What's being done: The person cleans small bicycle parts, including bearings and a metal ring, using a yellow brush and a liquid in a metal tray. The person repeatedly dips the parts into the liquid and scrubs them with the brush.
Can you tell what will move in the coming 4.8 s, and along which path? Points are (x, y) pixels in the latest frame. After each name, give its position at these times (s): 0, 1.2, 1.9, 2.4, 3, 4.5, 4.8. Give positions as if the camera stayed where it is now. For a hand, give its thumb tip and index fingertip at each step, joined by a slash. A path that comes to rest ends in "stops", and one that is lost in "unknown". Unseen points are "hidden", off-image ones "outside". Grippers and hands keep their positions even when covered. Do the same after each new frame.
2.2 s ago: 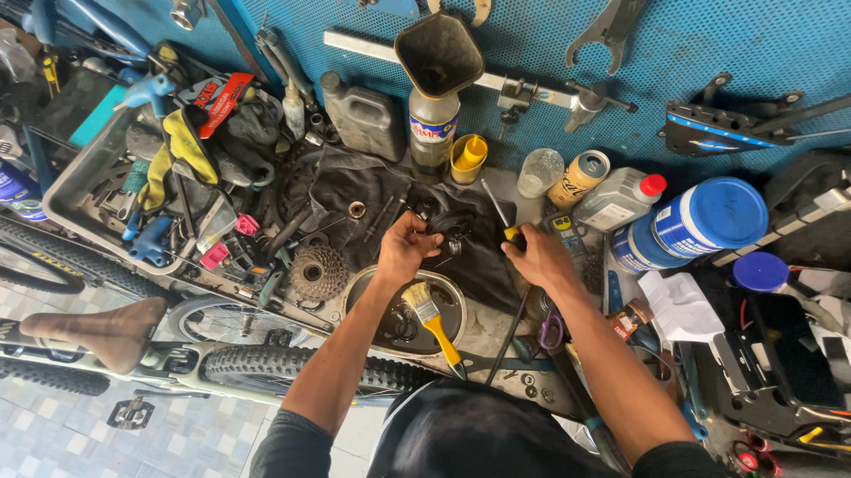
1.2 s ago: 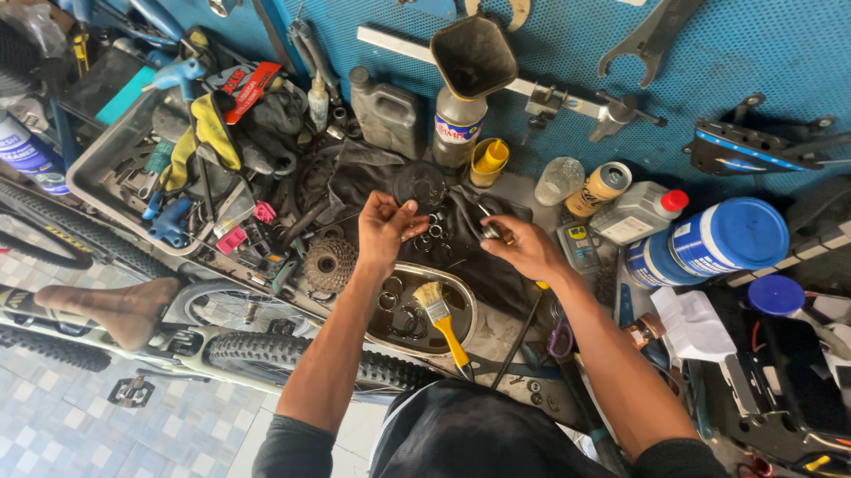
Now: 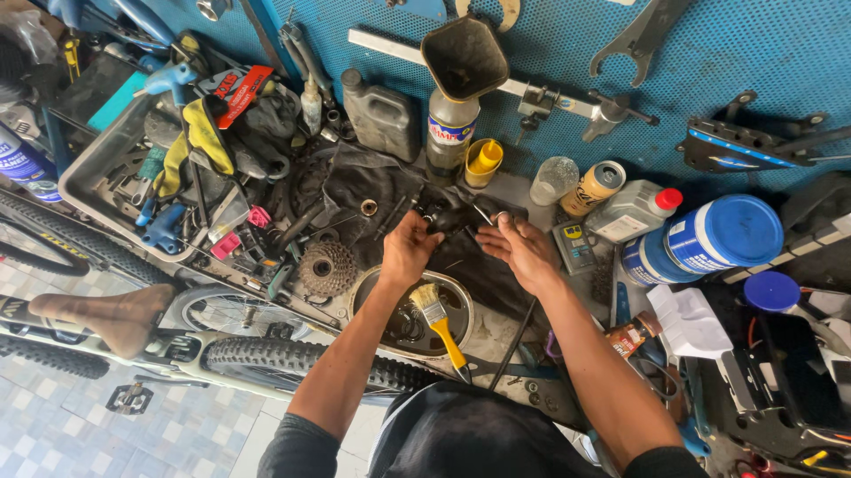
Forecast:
yellow and black screwdriver: (507, 239) (506, 242) (506, 245) (501, 245) (490, 229) (580, 231) (577, 236)
round black lid with bearings: (439, 208) (447, 203) (427, 193) (423, 190) (369, 183) (503, 216) (504, 213)
black cylindrical hub part with silver end: hidden (499, 234) (459, 241) (442, 242) (454, 243) stops
left hand: (439, 237)/(422, 233) (433, 215)/(418, 218) (414, 206)/(400, 214) (413, 207)/(399, 212) (358, 200)/(347, 208) (495, 208)/(489, 207) (495, 214)/(494, 212)
right hand: (504, 216)/(492, 220) (485, 248)/(494, 225) (453, 248)/(461, 220) (440, 225)/(435, 230) (461, 228)/(470, 222) (586, 249)/(591, 245) (584, 256)/(588, 253)

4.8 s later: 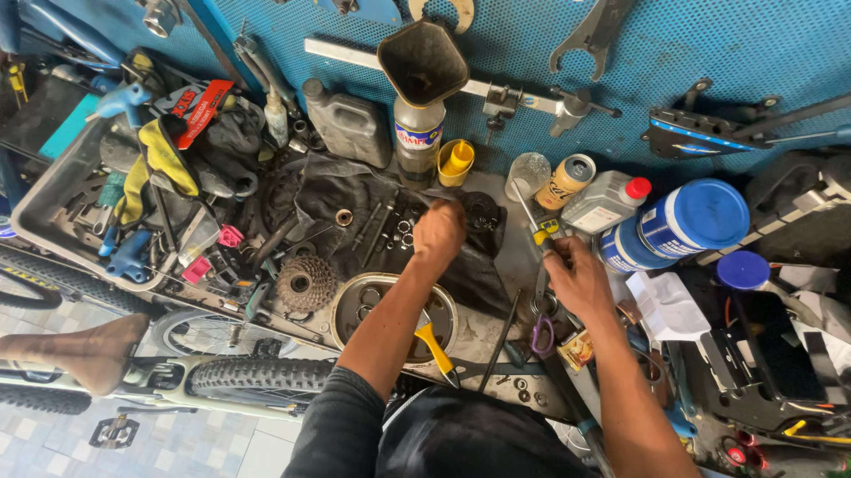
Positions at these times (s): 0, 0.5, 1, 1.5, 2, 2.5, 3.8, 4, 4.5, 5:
yellow-handled brush: (431, 341) (431, 341) (431, 341) (431, 341) (431, 341) (418, 322) (418, 307) (420, 308) (434, 310) (413, 314)
yellow and black screwdriver: (539, 235) (543, 234) (539, 240) (542, 263) (505, 293) stops
metal bearing ring: hidden hidden hidden hidden (348, 309) (354, 311) (350, 330) stops
left hand: (460, 218)/(459, 216) (461, 239)/(459, 235) (476, 228)/(462, 214) (384, 241)/(379, 228) (332, 316)/(337, 304) (345, 308)/(343, 297) (352, 334)/(349, 325) (351, 331)/(349, 323) (351, 327)/(340, 316) (357, 333)/(353, 325)
right hand: (548, 254)/(552, 250) (552, 255)/(556, 251) (546, 259)/(554, 253) (546, 281)/(564, 264) (440, 354)/(399, 357) (426, 350)/(403, 342) (383, 317)/(379, 308) (383, 319)/(380, 310) (400, 321)/(397, 307) (380, 327)/(378, 319)

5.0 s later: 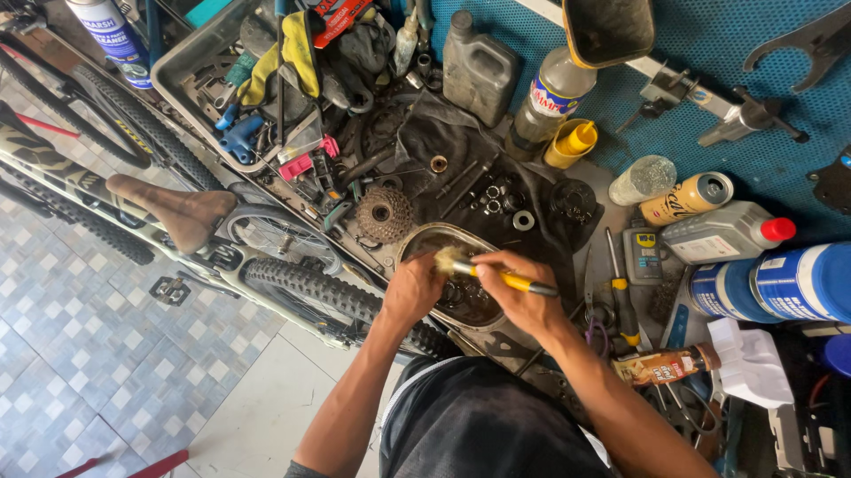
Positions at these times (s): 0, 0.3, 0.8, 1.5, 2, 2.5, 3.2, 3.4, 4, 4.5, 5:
yellow-handled brush: (496, 275) (508, 272) (508, 265) (495, 266) (504, 278) (509, 270) (488, 274) (483, 278) (517, 259) (504, 254) (490, 269)
metal bearing ring: (442, 263) (444, 261) (445, 259) (442, 259) (440, 258) (448, 253) (446, 245) (448, 247) (447, 237) (444, 245) (446, 245)
left hand: (445, 270)/(442, 262) (445, 266)/(444, 258) (449, 263)/(449, 249) (438, 265)/(442, 254) (436, 266)/(444, 246) (438, 256)/(443, 242) (446, 249)/(443, 234) (449, 251)/(449, 236) (442, 239)/(436, 225) (444, 254)/(445, 233) (444, 245)/(440, 236)
right hand: (481, 271)/(477, 264) (492, 266)/(487, 259) (493, 262)/(489, 257) (479, 261)/(478, 255) (487, 278)/(484, 266) (494, 268)/(491, 262) (471, 266)/(471, 248) (465, 268)/(463, 249) (502, 252)/(493, 246) (486, 244)/(483, 251) (469, 268)/(474, 250)

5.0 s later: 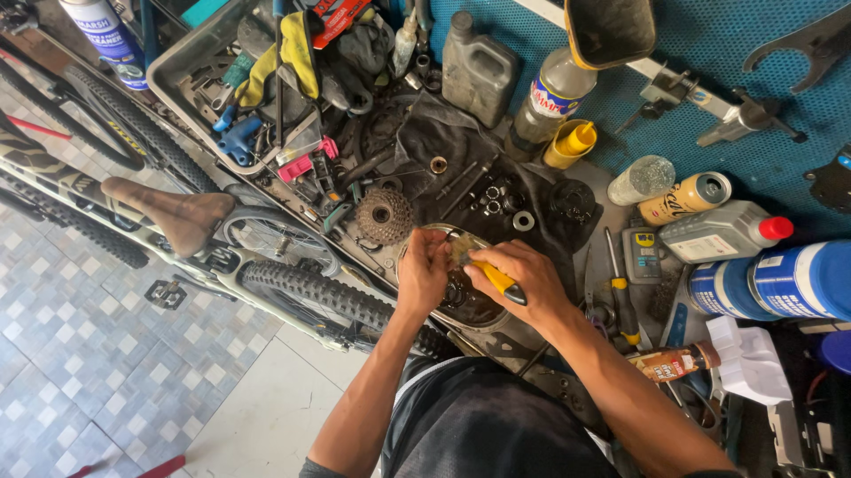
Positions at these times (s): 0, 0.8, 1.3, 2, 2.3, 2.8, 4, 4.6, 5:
yellow-handled brush: (489, 271) (505, 287) (482, 269) (501, 256) (496, 277) (492, 266) (503, 278) (493, 267) (508, 268)
left hand: (444, 247)/(440, 238) (440, 256)/(446, 223) (446, 253)/(448, 238) (447, 251)/(447, 227) (439, 246)/(437, 223) (444, 254)/(440, 239) (435, 256)/(445, 239) (445, 254)/(449, 228) (426, 249)/(426, 226)
right hand: (470, 271)/(474, 253) (494, 295)/(498, 277) (470, 270)/(471, 252) (489, 247)/(488, 246) (485, 287)/(482, 260) (476, 267)/(481, 252) (492, 282)/(495, 270) (475, 258)/(480, 251) (492, 266)/(486, 252)

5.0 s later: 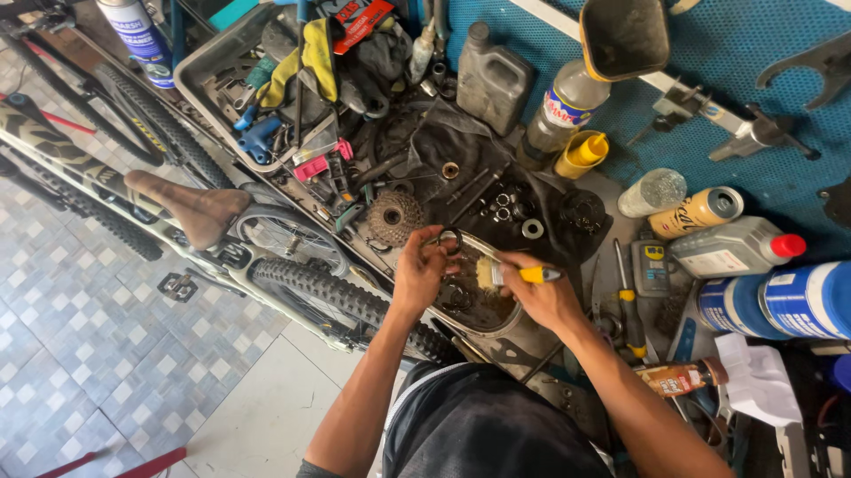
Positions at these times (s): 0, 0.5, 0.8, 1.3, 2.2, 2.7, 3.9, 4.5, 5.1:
yellow-handled brush: (519, 275) (496, 270) (491, 273) (493, 275) (504, 276) (510, 288) (508, 285) (491, 266) (523, 280)
metal bearing ring: (448, 240) (445, 258) (448, 257) (447, 258) (453, 255) (448, 243) (449, 262) (448, 252) (461, 239)
left hand: (438, 253)/(439, 231) (441, 267)/(447, 240) (445, 261)/(441, 246) (437, 256)/(448, 247) (455, 262)/(458, 239) (439, 249)/(440, 231) (434, 250)/(448, 248) (451, 258)/(454, 235) (448, 243)/(454, 221)
right hand: (503, 272)/(497, 258) (479, 268)/(476, 257) (475, 273)/(475, 256) (479, 283)/(478, 260) (483, 263)/(490, 257) (496, 293)/(490, 272) (492, 290)/(493, 275) (477, 262)/(484, 257) (509, 270)/(501, 265)

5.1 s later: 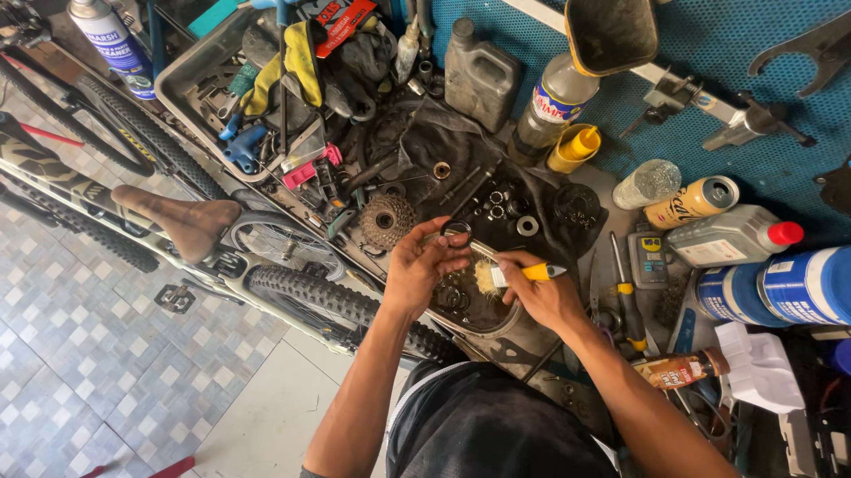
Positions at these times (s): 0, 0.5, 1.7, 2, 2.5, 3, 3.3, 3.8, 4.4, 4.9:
yellow-handled brush: (520, 275) (513, 283) (525, 312) (526, 324) (533, 310) (530, 297) (521, 302) (514, 300) (503, 273) (515, 271)
metal bearing ring: (456, 235) (454, 254) (482, 248) (508, 193) (501, 199) stops
left hand: (442, 241)/(448, 219) (444, 263)/(451, 232) (487, 261)/(480, 246) (525, 220)/(527, 208) (490, 201)/(494, 177) (440, 287)/(439, 265) (439, 294)/(434, 265) (438, 260)/(438, 254) (448, 270)/(449, 263) (451, 270)/(446, 264)
right hand: (505, 266)/(497, 260) (500, 283)/(501, 274) (511, 311)/(508, 293) (513, 326)/(507, 308) (521, 314)/(516, 295) (515, 300)/(514, 281) (506, 306)/(506, 288) (502, 305)/(505, 289) (490, 271)/(487, 258) (499, 271)/(496, 257)

